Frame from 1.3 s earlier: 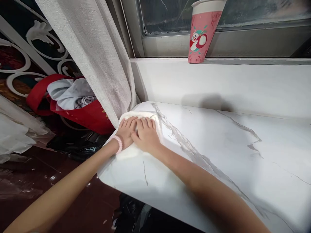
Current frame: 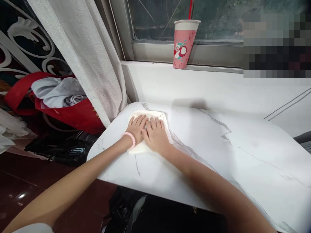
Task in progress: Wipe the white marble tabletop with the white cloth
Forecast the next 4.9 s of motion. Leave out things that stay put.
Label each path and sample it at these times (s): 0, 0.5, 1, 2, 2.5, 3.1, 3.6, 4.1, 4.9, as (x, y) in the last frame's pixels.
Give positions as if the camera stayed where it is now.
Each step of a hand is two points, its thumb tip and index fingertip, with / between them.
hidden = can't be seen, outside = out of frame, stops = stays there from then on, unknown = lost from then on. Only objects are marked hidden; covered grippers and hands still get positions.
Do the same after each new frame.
white cloth: (148, 131) (149, 171) (159, 137) (174, 114) (179, 130) (208, 165) (203, 134) (201, 120) (209, 139)
left hand: (145, 129)/(148, 119) (148, 162)/(152, 145) (159, 133)/(162, 122) (173, 108)/(174, 104) (180, 125)/(181, 118) (209, 155)/(205, 142) (205, 127)/(205, 121) (204, 114)/(203, 112) (212, 132)/(209, 125)
right hand: (144, 130)/(147, 121) (140, 168)/(144, 155) (154, 129)/(158, 126) (173, 106)/(173, 106) (182, 123)/(180, 123) (212, 154)/(205, 149) (206, 125)/(203, 124) (205, 112)/(202, 112) (214, 131)/(209, 130)

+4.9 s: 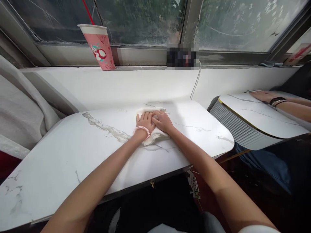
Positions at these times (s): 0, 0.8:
white cloth: (154, 126) (181, 141)
left hand: (154, 119)/(152, 114) (183, 134)/(179, 125)
right hand: (153, 118)/(151, 118) (182, 130)/(179, 131)

